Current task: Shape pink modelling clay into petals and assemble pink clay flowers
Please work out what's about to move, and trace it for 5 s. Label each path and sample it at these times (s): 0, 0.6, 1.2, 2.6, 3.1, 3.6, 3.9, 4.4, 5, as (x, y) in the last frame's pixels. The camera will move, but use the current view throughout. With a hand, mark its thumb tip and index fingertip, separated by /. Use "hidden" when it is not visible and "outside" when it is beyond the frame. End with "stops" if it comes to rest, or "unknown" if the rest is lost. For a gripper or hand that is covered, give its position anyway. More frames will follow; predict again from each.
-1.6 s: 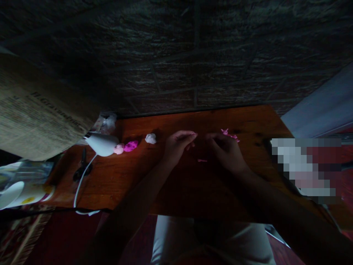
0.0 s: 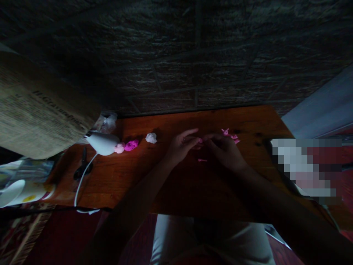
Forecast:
small pink clay petal: (200, 141) (201, 141) hidden (210, 134) (211, 131) (212, 132) hidden hidden hidden
thin pink clay strip: (202, 160) (202, 160) (202, 160) (199, 140) (200, 140) (201, 139) (200, 139) stops
left hand: (200, 139)/(199, 129) (200, 139)/(200, 131) (203, 169)/(200, 160) (201, 144)/(200, 136) (203, 147)/(199, 141) (202, 144)/(200, 139) (200, 143)/(199, 135) stops
right hand: (203, 138)/(198, 141) (199, 142)/(197, 143) (206, 136)/(206, 142) (205, 136)/(205, 142) (208, 133)/(208, 131) (207, 135)/(206, 136) (206, 136)/(204, 140) (206, 137)/(205, 140) (208, 134)/(207, 134)

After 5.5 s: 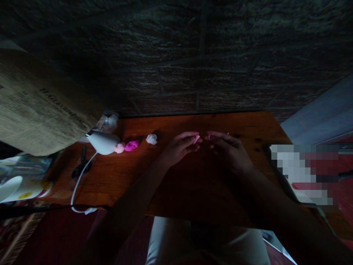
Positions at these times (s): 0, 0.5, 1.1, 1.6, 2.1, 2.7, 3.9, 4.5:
small pink clay petal: (209, 137) (207, 139) (204, 140) stops
left hand: (197, 140)/(198, 135) (200, 145)/(199, 137) (203, 147)/(199, 142) (202, 147)/(199, 143) (201, 146)/(198, 142) (203, 147)/(202, 142) (200, 142)/(197, 138) (201, 143)/(198, 140)
right hand: (210, 137)/(208, 133) (207, 139)/(207, 137) (203, 143)/(205, 140) (203, 144)/(202, 141) (202, 145)/(202, 142) (202, 144)/(203, 141) (205, 142)/(202, 140) (203, 145)/(203, 141)

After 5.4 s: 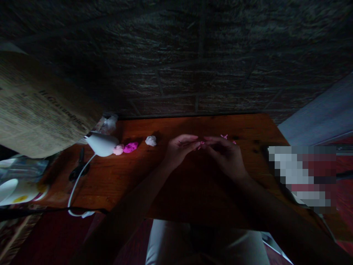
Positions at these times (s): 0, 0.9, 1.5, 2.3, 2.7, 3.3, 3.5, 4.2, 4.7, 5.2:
small pink clay petal: (203, 144) (204, 143) (203, 143) (202, 143) (202, 143) (205, 142) (206, 143) (203, 142) (203, 141) (198, 137)
thin pink clay strip: (201, 146) (202, 143) (202, 143) (201, 145) (201, 143) (205, 142) (206, 143) (203, 142) (203, 141) (198, 137)
right hand: (203, 148)/(203, 140) (202, 147)/(201, 144) (201, 147)/(201, 145) (202, 145)/(199, 143) (203, 146)/(200, 143) (204, 146)/(202, 144) (204, 146)/(202, 144) (204, 147)/(199, 142) (204, 145)/(200, 141) (203, 149)/(196, 140)

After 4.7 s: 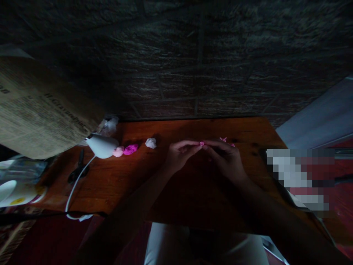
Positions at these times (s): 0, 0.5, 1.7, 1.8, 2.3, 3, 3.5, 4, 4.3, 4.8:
pink clay flower: (225, 140) (225, 140) (225, 140) (225, 140) (228, 149) (223, 150) (221, 145) (224, 148) stops
small pink clay petal: (202, 144) (198, 140) (214, 139) (232, 131) (250, 138) (241, 153) hidden hidden hidden hidden
thin pink clay strip: (202, 144) (198, 140) (212, 141) (230, 133) (248, 140) (241, 154) hidden hidden hidden hidden
left hand: (202, 148)/(201, 145) (197, 144)/(199, 142) (205, 151)/(204, 147) (209, 152)/(207, 147) (237, 163)/(220, 146) (228, 155)/(221, 149) (227, 154)/(221, 139) (222, 148)/(223, 141) (221, 147)/(222, 142) (223, 149)/(225, 145)
right hand: (204, 148)/(199, 143) (202, 151)/(195, 142) (216, 139)/(215, 133) (236, 129)/(234, 124) (256, 138)/(252, 135) (244, 147)/(241, 145) (231, 153)/(229, 151) (230, 153)/(228, 149) (228, 155)/(227, 151) (224, 156)/(227, 149)

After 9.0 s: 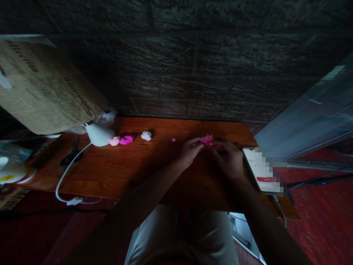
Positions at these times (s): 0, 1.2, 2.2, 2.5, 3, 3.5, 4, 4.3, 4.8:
left hand: (208, 144)/(211, 138) (213, 149)/(210, 140) stops
right hand: (212, 148)/(210, 144) (216, 144)/(216, 141) (215, 145)/(216, 140) (214, 146)/(215, 142) (215, 147)/(212, 142) (213, 147)/(211, 142) (213, 147)/(213, 143) (217, 144)/(215, 139) (213, 147)/(213, 142)

